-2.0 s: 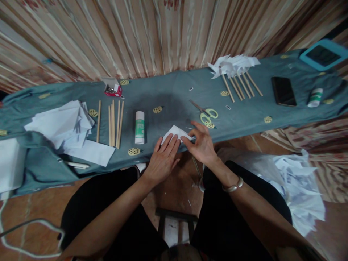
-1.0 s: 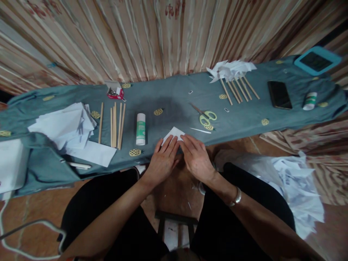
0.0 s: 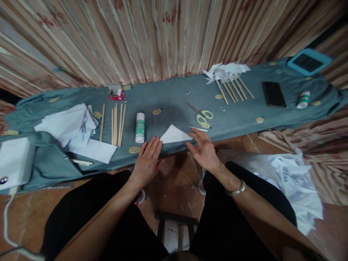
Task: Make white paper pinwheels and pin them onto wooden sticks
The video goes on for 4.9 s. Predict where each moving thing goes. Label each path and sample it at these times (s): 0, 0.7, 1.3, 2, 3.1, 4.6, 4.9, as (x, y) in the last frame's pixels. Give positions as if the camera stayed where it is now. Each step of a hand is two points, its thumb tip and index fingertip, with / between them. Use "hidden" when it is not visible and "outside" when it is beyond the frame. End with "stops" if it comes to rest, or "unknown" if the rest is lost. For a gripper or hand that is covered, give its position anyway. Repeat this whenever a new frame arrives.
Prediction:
white paper square: (175, 135) (170, 134) (170, 135) (164, 124) (172, 134) (154, 123) (148, 109)
scissors with light green handles: (201, 115) (201, 115) (201, 115) (198, 114) (203, 118) (177, 122) (174, 122)
left hand: (162, 158)/(163, 142) (156, 134)/(159, 133) (165, 137)/(163, 140) (158, 130)/(159, 132) (166, 143)/(162, 141) (166, 124)/(161, 121) (157, 112)/(153, 114)
right hand: (188, 142)/(187, 135) (188, 139)/(184, 139) (191, 128)/(187, 126) (200, 118)/(203, 115) (187, 127)/(191, 118) (166, 123)/(170, 124) (166, 121)/(165, 126)

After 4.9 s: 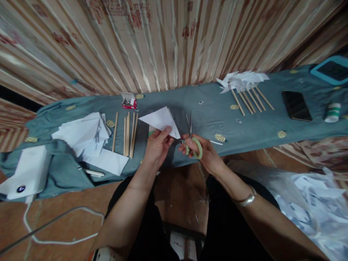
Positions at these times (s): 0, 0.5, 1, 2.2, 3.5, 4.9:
white paper square: (163, 121) (168, 120) (168, 121) (172, 122) stops
scissors with light green handles: (191, 138) (188, 147) (187, 148) (189, 148) (189, 147) (197, 145)
left hand: (174, 127)/(168, 127) (179, 125)/(174, 125) (180, 125)/(175, 125) (183, 128)/(179, 126) (185, 129)/(181, 129) (185, 130)/(179, 128)
right hand: (185, 139)/(181, 141) (181, 155)/(179, 150) (180, 153)/(178, 151) (181, 153)/(181, 151) (182, 151)/(182, 150) (187, 148)/(193, 145)

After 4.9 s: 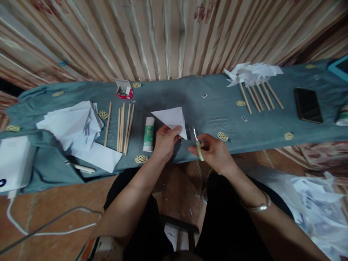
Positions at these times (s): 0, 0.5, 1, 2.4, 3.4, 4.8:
white paper square: (173, 120) (172, 122) (179, 130) (182, 137) (187, 131) (177, 124)
scissors with light green handles: (198, 144) (206, 126) (205, 120) (210, 124) (202, 125) (217, 122)
left hand: (185, 127)/(179, 124) (184, 131)/(176, 124) (188, 138)/(181, 129) (182, 143)/(183, 141) (189, 140)/(188, 132) (178, 134)/(173, 127)
right hand: (186, 147)/(192, 143) (204, 130)/(208, 122) (194, 121)/(199, 122) (214, 131)/(216, 125) (192, 134)/(196, 121) (208, 131)/(209, 123)

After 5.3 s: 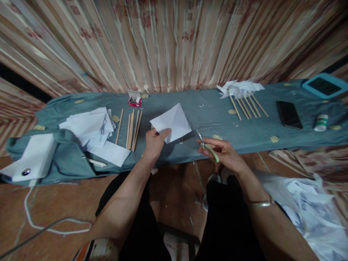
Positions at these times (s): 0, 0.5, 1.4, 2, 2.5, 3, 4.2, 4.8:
white paper square: (172, 123) (177, 126) (183, 130) (183, 131) (184, 132) (185, 133) (186, 134) (184, 131)
scissors with light green handles: (204, 144) (209, 154) (209, 156) (208, 155) (207, 155) (206, 155) (205, 155) (214, 157)
left hand: (172, 130)/(169, 127) (177, 132)/(173, 128) (181, 135)/(178, 130) (181, 136)/(178, 131) (182, 137)/(179, 133) (183, 138)/(180, 133) (185, 139)/(181, 134) (182, 136)/(179, 132)
right hand: (201, 152)/(196, 143) (209, 164)/(200, 155) (210, 167)/(201, 158) (209, 167)/(201, 158) (209, 168)/(201, 159) (207, 168)/(201, 158) (206, 166)/(200, 157) (218, 170)/(208, 163)

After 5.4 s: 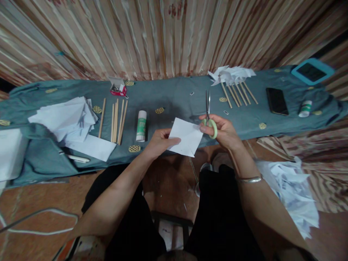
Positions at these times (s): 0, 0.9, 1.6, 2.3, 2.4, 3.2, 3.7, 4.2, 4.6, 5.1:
white paper square: (185, 137) (175, 115) (154, 110) (159, 114) (159, 113) (159, 113) (162, 113) (164, 115) stops
scissors with light green handles: (209, 118) (195, 120) (178, 142) (175, 144) (175, 144) (176, 144) (176, 143) stops
left hand: (183, 141)/(182, 135) (180, 129)/(175, 121) (159, 120)/(156, 120) (164, 124)/(160, 123) (164, 124)/(160, 125) (165, 124)/(160, 121) (167, 125)/(161, 123) (168, 126)/(163, 127) (169, 127)/(164, 127) (169, 126)/(163, 122)
right hand: (198, 129)/(200, 120) (182, 126)/(189, 120) (172, 150)/(171, 148) (170, 151)/(170, 151) (170, 152)/(170, 151) (169, 153)/(170, 150) (169, 152)/(171, 149) stops

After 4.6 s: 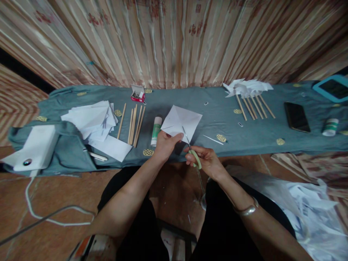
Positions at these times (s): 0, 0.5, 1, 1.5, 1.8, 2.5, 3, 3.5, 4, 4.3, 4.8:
white paper square: (182, 123) (181, 124) (173, 121) (193, 142) (198, 133) (178, 124) (180, 125) (182, 127) stops
scissors with light green handles: (191, 149) (190, 149) (200, 156) (217, 131) (221, 130) (207, 152) (201, 164) stops
left hand: (185, 134)/(180, 133) (185, 133)/(180, 129) (178, 131)/(173, 126) (190, 153)/(191, 146) (185, 138)/(189, 137) (173, 122)/(173, 121) (176, 124)/(176, 122) (177, 126)/(178, 124) (177, 125)/(177, 125) (176, 124)/(176, 124) (177, 127)/(178, 125)
right hand: (184, 158)/(185, 154) (183, 159)/(184, 154) (200, 166)/(194, 164) (208, 138)/(206, 132) (207, 136)/(209, 131) (205, 158)/(194, 152) (203, 173)/(189, 168) (201, 172)/(189, 167) (199, 174)/(190, 169) (197, 174)/(191, 169) (195, 176)/(191, 169)

